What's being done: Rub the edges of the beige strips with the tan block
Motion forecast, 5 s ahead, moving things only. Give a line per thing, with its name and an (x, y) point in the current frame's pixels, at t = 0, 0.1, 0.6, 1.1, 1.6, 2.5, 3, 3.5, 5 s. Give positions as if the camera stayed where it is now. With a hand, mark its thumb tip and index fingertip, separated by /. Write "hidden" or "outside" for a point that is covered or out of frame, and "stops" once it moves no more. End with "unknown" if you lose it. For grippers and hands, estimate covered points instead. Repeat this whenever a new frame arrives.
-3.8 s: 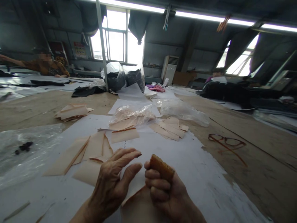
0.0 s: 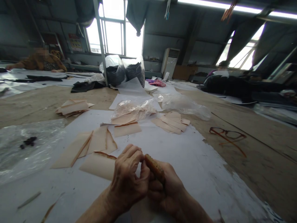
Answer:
tan block: (155, 168) (155, 168) (154, 166) (162, 164) (161, 165) (157, 167) (163, 164) (160, 166) (174, 165)
left hand: (144, 162)/(147, 167) (144, 162)/(147, 168) (141, 159)/(144, 164) (147, 154)/(151, 156) (148, 157)/(152, 157) (144, 156)/(147, 158) (145, 151)/(145, 151) (147, 158)/(150, 160) (136, 144)/(133, 159)
right hand: (147, 162)/(152, 170) (147, 163)/(152, 169) (148, 166)/(150, 167) (154, 161)/(152, 162) (151, 161)/(152, 163) (150, 165)/(152, 166) (157, 160)/(154, 160) (152, 161)/(153, 164) (166, 159)/(160, 160)

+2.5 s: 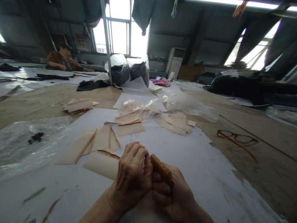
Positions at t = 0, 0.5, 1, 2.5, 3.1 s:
tan block: (161, 170) (168, 166) (163, 169) (179, 169) (181, 167)
left hand: (147, 157)/(151, 159) (148, 152)/(149, 152) (151, 160)/(154, 162) (139, 144)/(136, 160) (141, 144)/(146, 143)
right hand: (153, 166)/(155, 168) (160, 162)/(158, 162) (155, 163)/(157, 166) (171, 162)/(164, 162) (173, 161)/(167, 160)

